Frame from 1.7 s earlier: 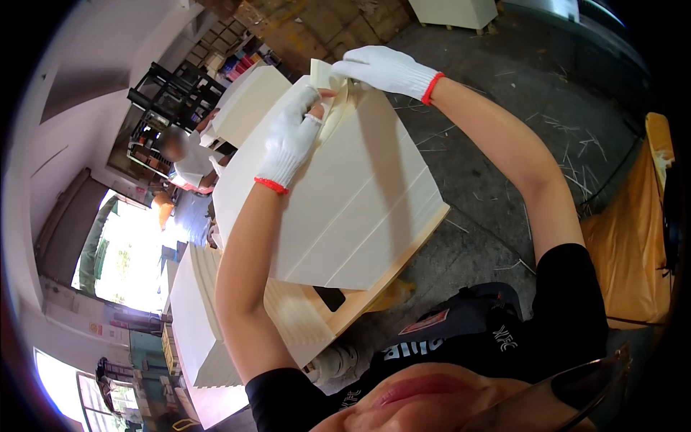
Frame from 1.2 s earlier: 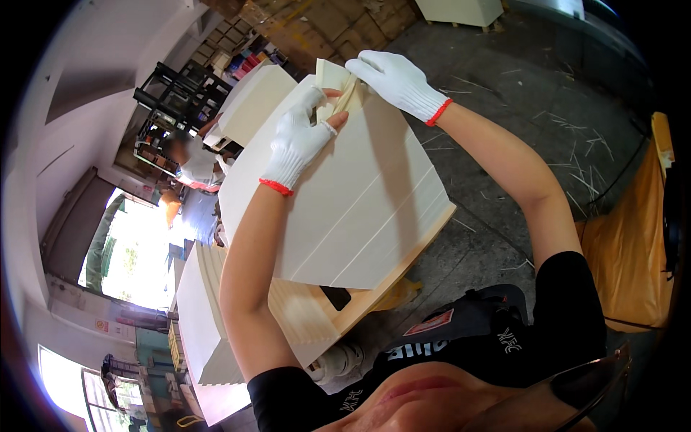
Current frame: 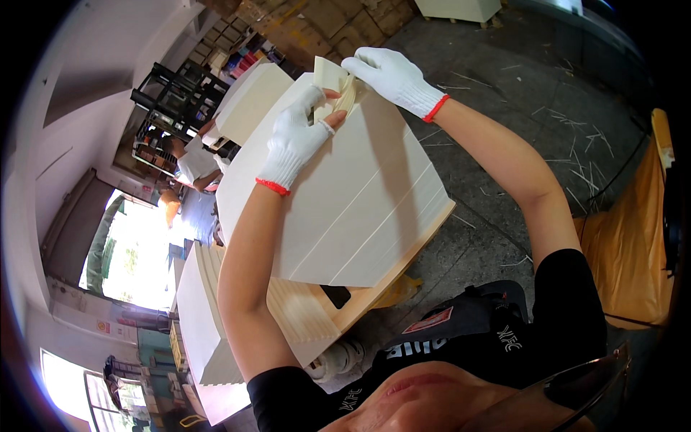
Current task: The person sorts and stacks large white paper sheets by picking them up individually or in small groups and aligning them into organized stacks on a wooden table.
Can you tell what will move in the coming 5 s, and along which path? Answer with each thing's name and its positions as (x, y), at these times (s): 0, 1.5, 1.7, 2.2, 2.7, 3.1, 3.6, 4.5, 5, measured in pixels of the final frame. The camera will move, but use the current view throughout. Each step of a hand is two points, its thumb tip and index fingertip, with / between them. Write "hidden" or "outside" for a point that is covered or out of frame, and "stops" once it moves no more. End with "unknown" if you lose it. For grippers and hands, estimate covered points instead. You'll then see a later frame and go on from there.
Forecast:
left hand: (338, 113)/(331, 96) (319, 104)/(333, 94) (330, 104)/(336, 93) (330, 107)/(330, 88) (341, 110)/(333, 94) (335, 107)/(334, 95) (327, 105)/(333, 93) (323, 107)/(335, 95) (340, 113)/(337, 96)
right hand: (347, 63)/(371, 75) (342, 72)/(356, 75) (349, 65)/(365, 74) (347, 65)/(369, 77) (347, 64)/(371, 76) (349, 66)/(372, 77) (348, 68)/(371, 78) (365, 81)/(383, 75) (354, 67)/(372, 78)

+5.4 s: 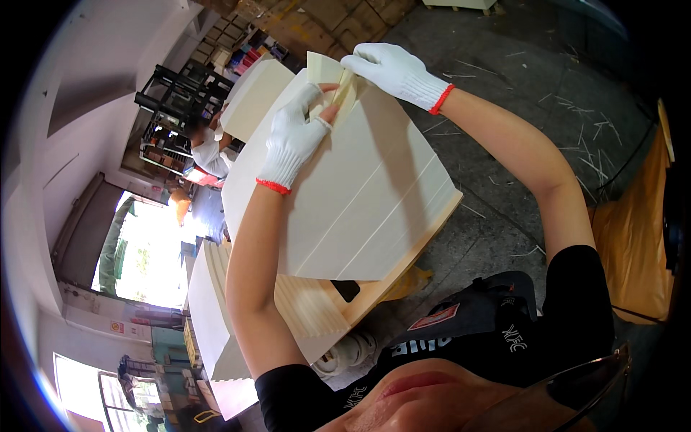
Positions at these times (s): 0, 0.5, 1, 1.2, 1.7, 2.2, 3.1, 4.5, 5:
bundle of white paper sheets: (266, 130) (267, 130) (268, 129) (266, 130) (267, 130) (268, 130) (267, 130) (269, 125) (279, 120)
left hand: (333, 107)/(331, 87) (341, 112)/(332, 96) (334, 104)/(334, 90) (340, 111)/(333, 97) (329, 106)/(332, 83) (328, 106)/(334, 94) (329, 104)/(333, 88) (335, 120)/(341, 86) (323, 138)/(308, 106)
right hand: (347, 63)/(368, 72) (347, 63)/(372, 71) (348, 64)/(375, 71) (347, 64)/(372, 72) (350, 62)/(371, 71) (349, 66)/(364, 70) (348, 66)/(368, 75) (356, 59)/(375, 57) (363, 152)/(336, 112)

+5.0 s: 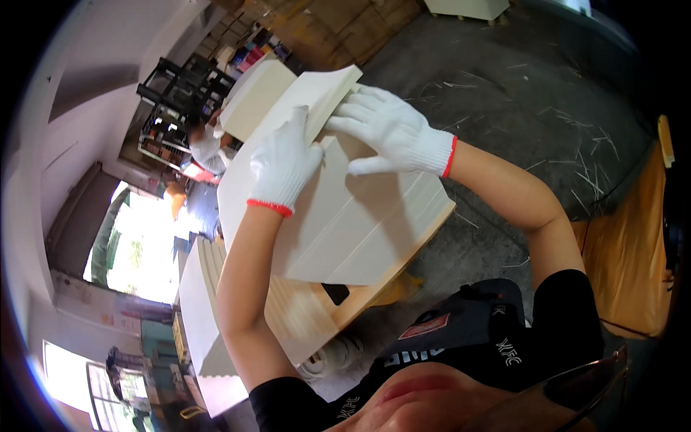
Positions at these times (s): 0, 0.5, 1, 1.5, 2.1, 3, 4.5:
bundle of white paper sheets: (275, 124) (215, 186) (175, 227) (160, 247) (152, 315) (196, 312) (192, 330)
left hand: (317, 143)/(304, 111) (201, 113)/(200, 109) (107, 241)/(107, 228) (105, 279)/(101, 259) (56, 307)/(57, 283) (188, 334)/(178, 324) (206, 372)/(194, 361)
right hand: (355, 159)/(331, 120) (350, 151)/(328, 114) (247, 280)/(238, 233) (242, 282)/(219, 237) (108, 270)/(89, 252) (201, 296)/(223, 282) (219, 340)/(213, 327)

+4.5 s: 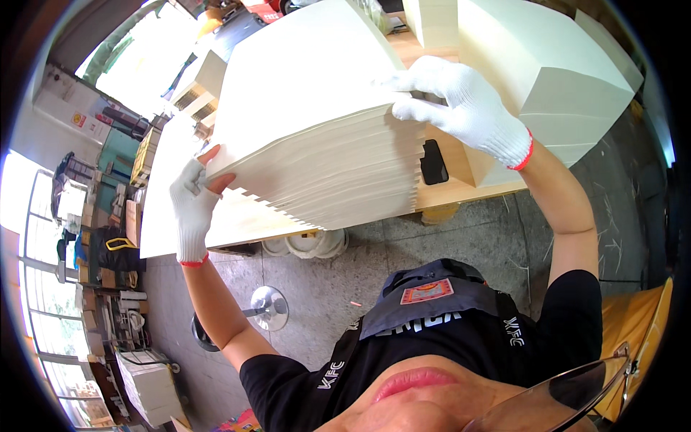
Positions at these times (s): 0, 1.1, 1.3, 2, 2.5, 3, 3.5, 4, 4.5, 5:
left hand: (229, 174)/(216, 148) (239, 172)/(222, 146) (236, 173)/(218, 148) (234, 176)/(218, 151) (239, 169)/(222, 145) (235, 163)/(214, 142) (232, 160)/(232, 167) (232, 160)/(219, 140) (216, 188)/(210, 165) (338, 231)/(353, 222)
right hand: (400, 111)/(386, 88) (403, 110)/(390, 81) (400, 111)/(388, 84) (401, 115)/(390, 88) (403, 109)/(387, 85) (409, 103)/(395, 79) (410, 101)/(398, 76) (414, 99)/(402, 77) (440, 83)/(426, 59) (455, 140)/(445, 140)

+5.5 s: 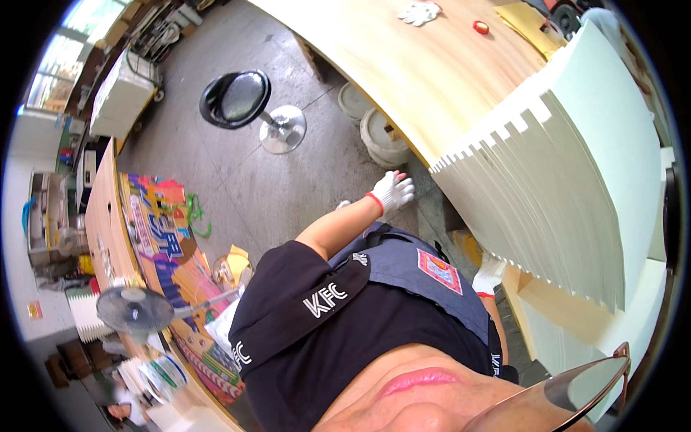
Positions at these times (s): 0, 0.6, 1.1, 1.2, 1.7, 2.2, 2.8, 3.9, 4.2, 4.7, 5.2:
bundle of white paper sheets: (615, 140) (615, 140) (615, 140) (615, 140) (615, 140) (615, 140) (616, 144) outside outside outside outside
staggered stack of white paper: (551, 194) (551, 194) (551, 194) (551, 194) (551, 194) (552, 143) (516, 167) (413, 51) (387, 40) (439, 13) (439, 13)
left hand: (391, 170)/(403, 172) (370, 122)/(377, 107) (406, 64)/(407, 47) (410, 52)/(414, 39) (470, 49)/(477, 50) (527, 106)/(532, 118) (535, 114)/(535, 127) (460, 42)/(465, 53) (446, 33)/(451, 45) (391, 27)/(401, 34) (345, 78)/(349, 87)
right hand: (506, 254)/(505, 244) (503, 278)/(504, 279) (486, 290)/(489, 288) (486, 288)/(489, 284) (443, 290)/(447, 287) (493, 288)/(500, 282) (443, 293)/(448, 282) (313, 242)/(322, 234) (305, 231)/(314, 224) (406, 158)/(408, 155) (364, 180)/(366, 177)

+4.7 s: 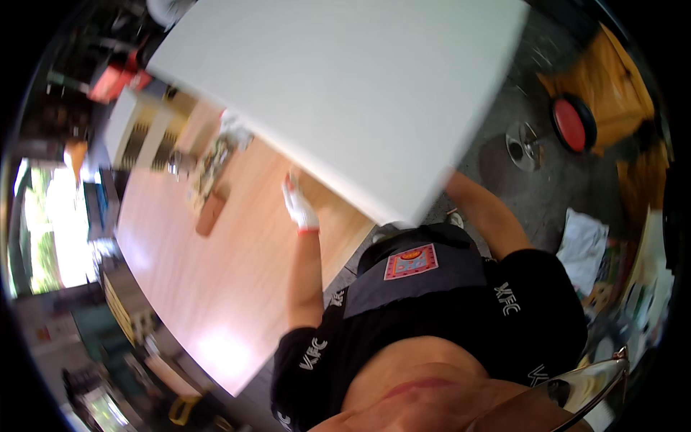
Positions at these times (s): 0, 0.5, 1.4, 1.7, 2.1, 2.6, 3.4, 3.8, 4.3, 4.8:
black smartphone: hidden (480, 18) (447, 20) (443, 12) outside outside hidden hidden hidden hidden
left hand: (284, 183)/(285, 174) (365, 222)/(369, 217) (437, 18)/(427, 21) (436, 10)/(424, 12) outside outside unknown
right hand: (443, 127)/(429, 133) (477, 157)/(467, 161) (554, 149)/(546, 149) (555, 107)/(548, 107) outside unknown

